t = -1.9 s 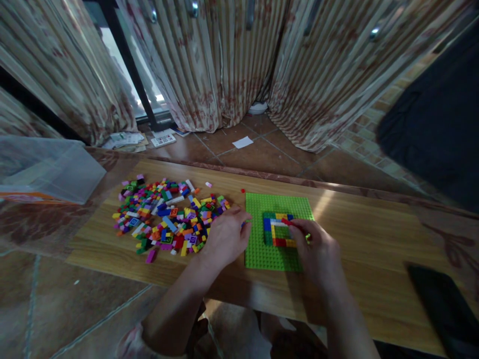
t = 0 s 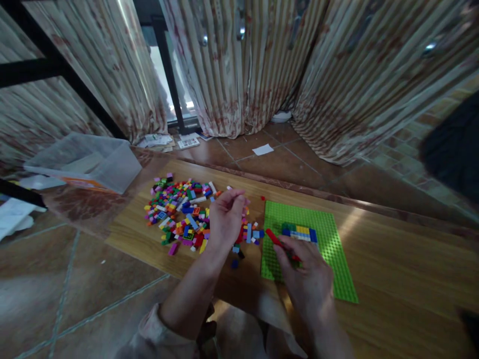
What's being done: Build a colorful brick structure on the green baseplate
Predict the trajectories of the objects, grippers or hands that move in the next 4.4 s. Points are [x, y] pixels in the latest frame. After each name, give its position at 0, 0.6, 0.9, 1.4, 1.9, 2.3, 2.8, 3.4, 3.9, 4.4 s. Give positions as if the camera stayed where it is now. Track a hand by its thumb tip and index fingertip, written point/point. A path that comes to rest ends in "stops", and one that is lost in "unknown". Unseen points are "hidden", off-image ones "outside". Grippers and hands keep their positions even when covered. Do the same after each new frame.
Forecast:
long red brick: [276, 240] [239, 244] stops
small red brick: hidden hidden hidden hidden [252, 225] [274, 223] [281, 231] [273, 229] [275, 230] [286, 229]
small pink and yellow brick piece: hidden hidden hidden hidden [249, 230] [273, 230] hidden hidden hidden [232, 219]
left hand: [245, 197]/[247, 193] [223, 189]/[225, 187] [218, 189]/[221, 187] [221, 191]/[224, 189] [235, 197]/[236, 194] [273, 230]/[282, 223] [286, 237]/[286, 231] [274, 236]/[278, 225] [273, 234]/[277, 227] [227, 219]/[237, 218]
right hand: [279, 246]/[278, 240] [250, 245]/[247, 243] [254, 243]/[250, 239] [234, 241]/[237, 235] [252, 230]/[249, 222] [278, 229]/[273, 219] [282, 237]/[284, 228] [273, 234]/[278, 226] [279, 234]/[282, 228] [284, 233]/[292, 225]

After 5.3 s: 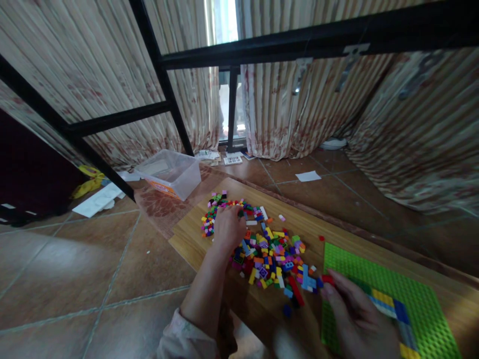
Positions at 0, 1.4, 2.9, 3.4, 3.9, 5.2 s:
light blue square brick: hidden [320, 269] [407, 322] outside [435, 331] [379, 307]
dark green brick: [241, 212] [251, 216] [394, 308] [379, 302] [367, 298] hidden
left hand: [242, 217]/[243, 210] [254, 219]/[251, 213] [412, 324]/[401, 311] [402, 297]/[385, 291] [377, 293]/[375, 296] [366, 298]/[365, 298]
right hand: [326, 286]/[327, 273] [326, 283]/[318, 270] [396, 328]/[396, 312] outside/[470, 330] [423, 328]/[428, 309] [373, 306]/[379, 311]

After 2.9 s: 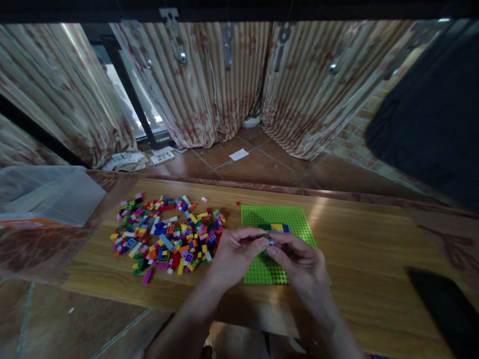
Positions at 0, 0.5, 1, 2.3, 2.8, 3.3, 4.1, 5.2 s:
light blue square brick: [271, 242] [307, 235] [297, 237] [272, 239] stops
dark green brick: [266, 237] [260, 238] [258, 238] hidden hidden hidden hidden [283, 241]
left hand: [273, 243]/[271, 236] [267, 227]/[265, 227] [261, 232]/[264, 233] [259, 238]/[263, 238] [260, 239]/[262, 238] [260, 240]/[263, 240] [261, 238]/[263, 236] [265, 239]/[272, 238]
right hand: [269, 249]/[269, 239] [311, 235]/[305, 227] [292, 239]/[296, 225] [269, 241]/[276, 241] [282, 239]/[280, 239] [276, 239]/[274, 239] [275, 240]/[271, 242] [289, 247]/[288, 243]

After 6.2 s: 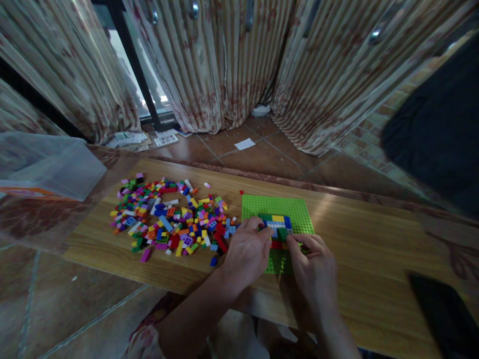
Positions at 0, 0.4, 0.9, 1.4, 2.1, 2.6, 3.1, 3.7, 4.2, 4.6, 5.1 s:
right hand: [290, 237]/[287, 242] [282, 238]/[287, 238] [279, 238]/[286, 239] [290, 237]/[287, 241] [288, 235]/[284, 241] [286, 235]/[282, 240] [279, 235]/[282, 235] stops

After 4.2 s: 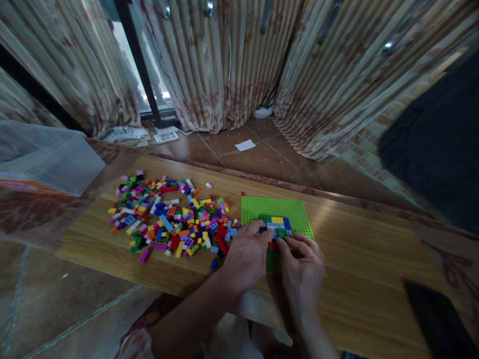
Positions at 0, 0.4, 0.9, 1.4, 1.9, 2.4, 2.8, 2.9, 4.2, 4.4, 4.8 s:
left hand: [266, 245]/[275, 237] [267, 247]/[276, 233] [270, 252]/[281, 238] [275, 247]/[279, 237] [276, 251]/[280, 238] [230, 206]/[238, 197] [173, 189]/[174, 183] [175, 190]/[178, 184] [182, 192]/[185, 187] stops
right hand: [282, 239]/[284, 241] [283, 239]/[286, 241] [281, 240]/[284, 242] [289, 248]/[281, 240] [289, 251]/[283, 241] [238, 256]/[234, 252] [209, 254]/[212, 244] [210, 251]/[214, 242] [212, 243]/[216, 235] [208, 244]/[208, 231] [203, 244]/[202, 237]

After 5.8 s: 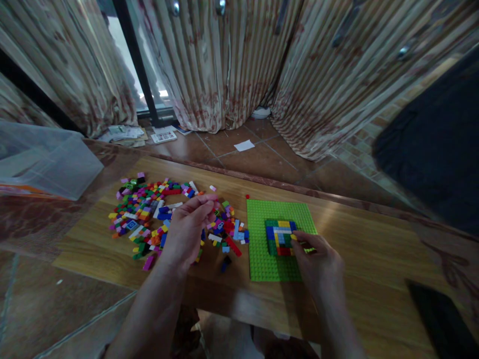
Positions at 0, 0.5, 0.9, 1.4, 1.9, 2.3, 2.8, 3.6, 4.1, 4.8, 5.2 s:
tiny yellow brick: [293, 237] [291, 237] [289, 234] hidden hidden hidden [283, 237] stops
right hand: [296, 240]/[293, 236] [292, 239]/[293, 236] [292, 236]/[293, 234] [292, 236]/[291, 236] [289, 236]/[289, 236] [289, 236]/[286, 236] [297, 233]/[300, 229] [289, 233]/[292, 231] [227, 256]/[228, 250] [225, 245]/[223, 250] [225, 245]/[223, 247]

